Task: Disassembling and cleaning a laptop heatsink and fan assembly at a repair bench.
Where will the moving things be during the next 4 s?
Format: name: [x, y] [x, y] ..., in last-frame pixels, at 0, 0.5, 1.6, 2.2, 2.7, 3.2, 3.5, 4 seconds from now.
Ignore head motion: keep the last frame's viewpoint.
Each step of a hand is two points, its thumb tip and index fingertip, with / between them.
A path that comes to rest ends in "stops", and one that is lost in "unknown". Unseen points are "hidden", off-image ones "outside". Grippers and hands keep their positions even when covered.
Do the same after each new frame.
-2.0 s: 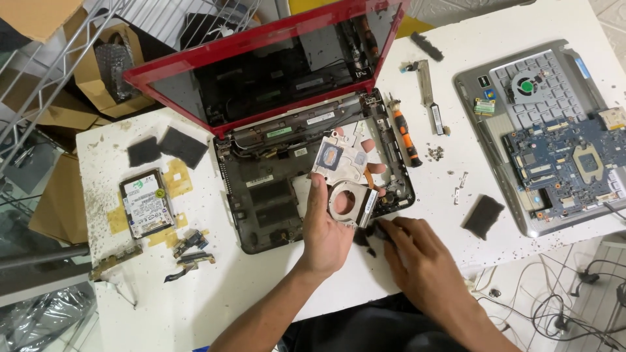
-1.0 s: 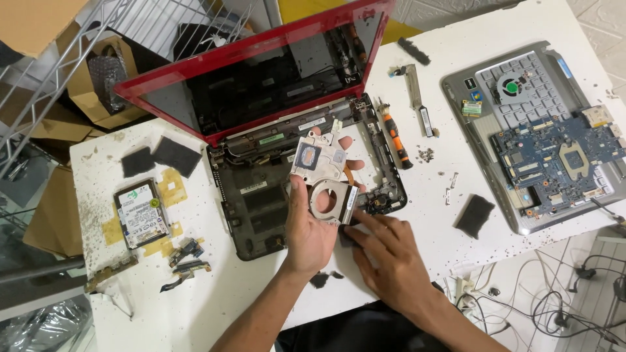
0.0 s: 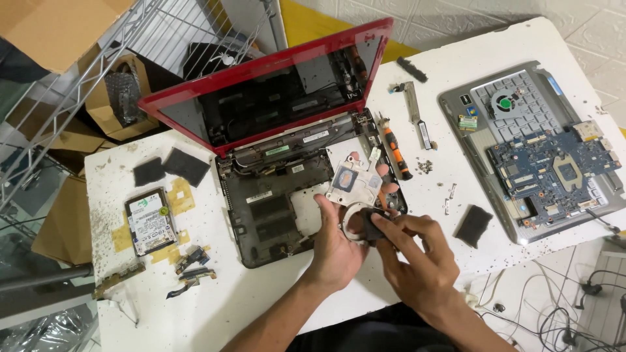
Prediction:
silver laptop heatsink and fan housing: [358, 198] [356, 198] [358, 210] [354, 207] [360, 212] [349, 212] [347, 212] [342, 228]
black foam cleaning pad: [374, 225] [367, 232] [379, 245] [370, 262] [393, 245] [368, 231] [369, 240] [360, 225]
left hand: [316, 196]/[379, 171] [317, 195]/[392, 197] [320, 206]/[391, 206] [312, 207]/[368, 176] [324, 217]/[352, 168] [318, 227]/[345, 179] [321, 232]/[385, 220] [346, 255]/[337, 212]
right hand: [387, 227]/[381, 220] [377, 230]/[368, 227] [388, 239]/[366, 243] [373, 264]/[364, 256] [404, 239]/[385, 239] [370, 235]/[367, 221] [370, 245]/[352, 246] [356, 238]/[347, 230]

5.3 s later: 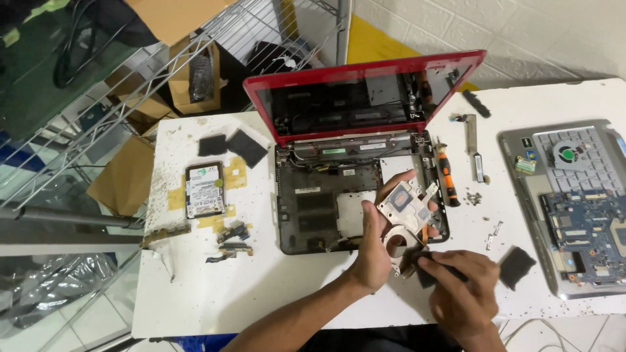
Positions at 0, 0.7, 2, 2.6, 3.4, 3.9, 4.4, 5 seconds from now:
silver laptop heatsink and fan housing: [403, 223] [401, 233] [415, 243] [388, 230] [389, 232] [385, 225] stops
black foam cleaning pad: [432, 271] [426, 291] [427, 290] [408, 280] [419, 275] [394, 277] [409, 268] [415, 265]
left hand: [364, 203]/[415, 175] [360, 204]/[413, 184] [391, 217]/[433, 193] [363, 210]/[402, 187] [363, 208]/[400, 188] [359, 202]/[397, 186] [356, 202]/[397, 186] [353, 201]/[396, 185]
right hand: [451, 264]/[427, 262] [430, 300]/[415, 284] [433, 293]/[415, 283] [412, 283]/[397, 275] [425, 281]/[406, 267] [394, 278]/[378, 271] [406, 267]/[398, 260] [420, 269]/[405, 259]

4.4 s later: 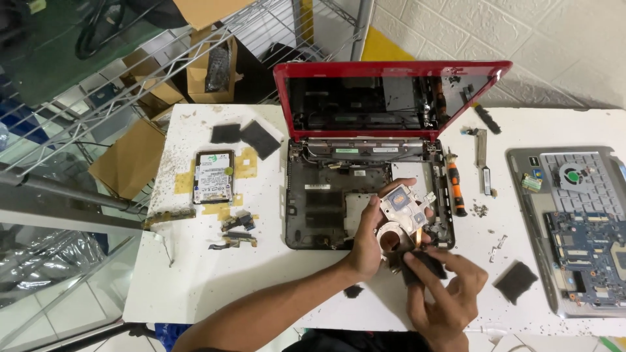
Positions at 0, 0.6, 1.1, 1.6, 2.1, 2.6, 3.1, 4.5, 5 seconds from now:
silver laptop heatsink and fan housing: [400, 221] [399, 221] [397, 219] [400, 221] [399, 221] [406, 230] [405, 228] [426, 241] [431, 246]
black foam cleaning pad: [422, 266] [428, 264] [408, 268] [436, 258] [427, 256] [420, 264] [425, 263] [422, 266] [435, 277]
left hand: [375, 196]/[415, 184] [372, 195]/[414, 184] [373, 194]/[411, 184] [376, 194]/[416, 183] [376, 197]/[414, 182] [382, 214]/[424, 195] [385, 212]/[424, 192] [399, 240]/[450, 216] [402, 254]/[464, 224]
right hand: [418, 266]/[412, 257] [432, 268]/[419, 256] [410, 278]/[397, 265] [439, 271]/[425, 255] [432, 262]/[417, 252] [420, 263]/[407, 257] [427, 267]/[413, 259] [431, 262]/[422, 253] [430, 261]/[418, 264]

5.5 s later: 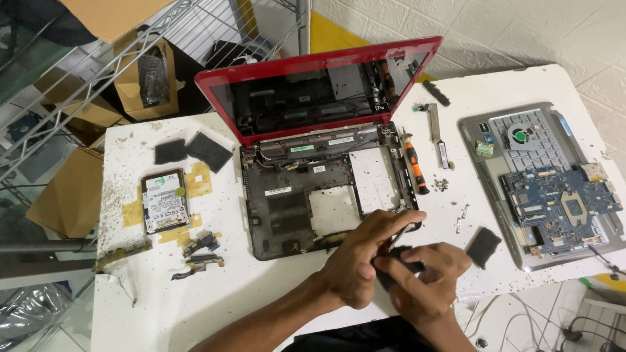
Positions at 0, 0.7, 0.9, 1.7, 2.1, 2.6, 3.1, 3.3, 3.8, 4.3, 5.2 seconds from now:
silver laptop heatsink and fan housing: [390, 242] [371, 262] [370, 257] [373, 232] [373, 233] [370, 234] [372, 227] [366, 224] [370, 231] [366, 227] [363, 223]
black foam cleaning pad: [398, 266] [392, 278] [389, 269] [407, 261] [396, 256] [399, 259] [405, 250] [400, 255] [405, 253] [407, 258] [402, 280]
left hand: [362, 271]/[417, 217] [337, 306]/[395, 242] [337, 295]/[390, 236] [333, 203]/[388, 188] [340, 208]/[391, 196] [340, 210]/[389, 203] [347, 189]/[393, 186] [341, 188]/[384, 180] [351, 192]/[392, 189] [341, 193]/[382, 181] [376, 212]/[358, 176]
right hand: [386, 261]/[387, 264] [391, 274]/[386, 268] [395, 263]/[387, 256] [401, 258]/[396, 244] [395, 253]/[390, 241] [393, 256]/[388, 243] [424, 243]/[392, 242] [406, 246]/[391, 248] [399, 240]/[395, 243] [403, 255]/[401, 241] [385, 278]/[398, 263]

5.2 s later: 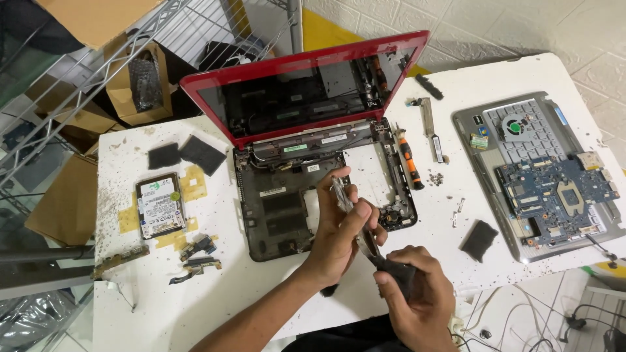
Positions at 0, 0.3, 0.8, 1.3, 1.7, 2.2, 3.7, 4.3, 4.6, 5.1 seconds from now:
silver laptop heatsink and fan housing: [356, 220] [351, 222] [341, 219] [335, 219] [336, 216] [339, 220] [346, 235] [339, 237] [331, 229] [329, 225]
black foam cleaning pad: [396, 276] [409, 278] [387, 270] [378, 263] [379, 257] [379, 260] [380, 279] [390, 281] [381, 267] [379, 264]
left hand: [368, 209]/[350, 173] [365, 211]/[341, 178] [360, 215]/[331, 188] [353, 210]/[322, 185] [350, 207]/[322, 184] [357, 214]/[328, 190] [348, 222]/[326, 196] [348, 225]/[321, 200] [335, 213]/[312, 195] [333, 213]/[309, 194]
right hand: [379, 275]/[392, 258] [400, 278]/[400, 263] [370, 255]/[378, 251] [370, 254]/[377, 252] [377, 244]/[376, 246] [387, 244]/[376, 247] [399, 267]/[379, 267] [400, 261]/[383, 270] [376, 250]/[376, 254] [373, 252]/[376, 252]

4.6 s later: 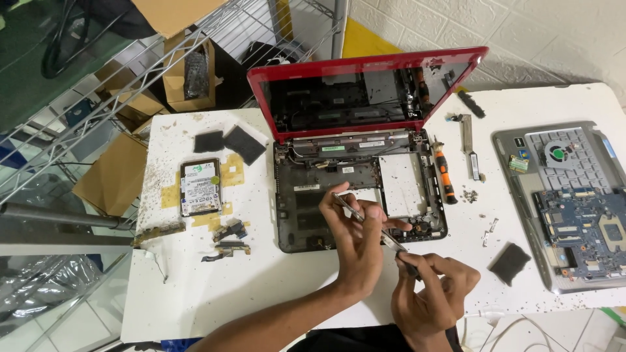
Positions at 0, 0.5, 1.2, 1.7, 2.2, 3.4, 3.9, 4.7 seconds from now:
silver laptop heatsink and fan housing: [368, 223] [366, 219] [368, 220] [375, 222] [375, 222] [375, 225] [382, 222] [387, 229]
left hand: [374, 209]/[352, 188] [372, 208]/[350, 187] [376, 209]/[352, 188] [380, 212]/[360, 191] [377, 210]/[358, 191] [377, 212]/[360, 193] [356, 202]/[358, 186] [373, 212]/[385, 205]
right hand: [406, 251]/[407, 254] [404, 252]/[408, 251] [404, 254]/[408, 254] [404, 256]/[408, 252] [405, 254]/[408, 252] [410, 256]/[411, 253] [421, 257]/[423, 251] [425, 255]/[434, 262]

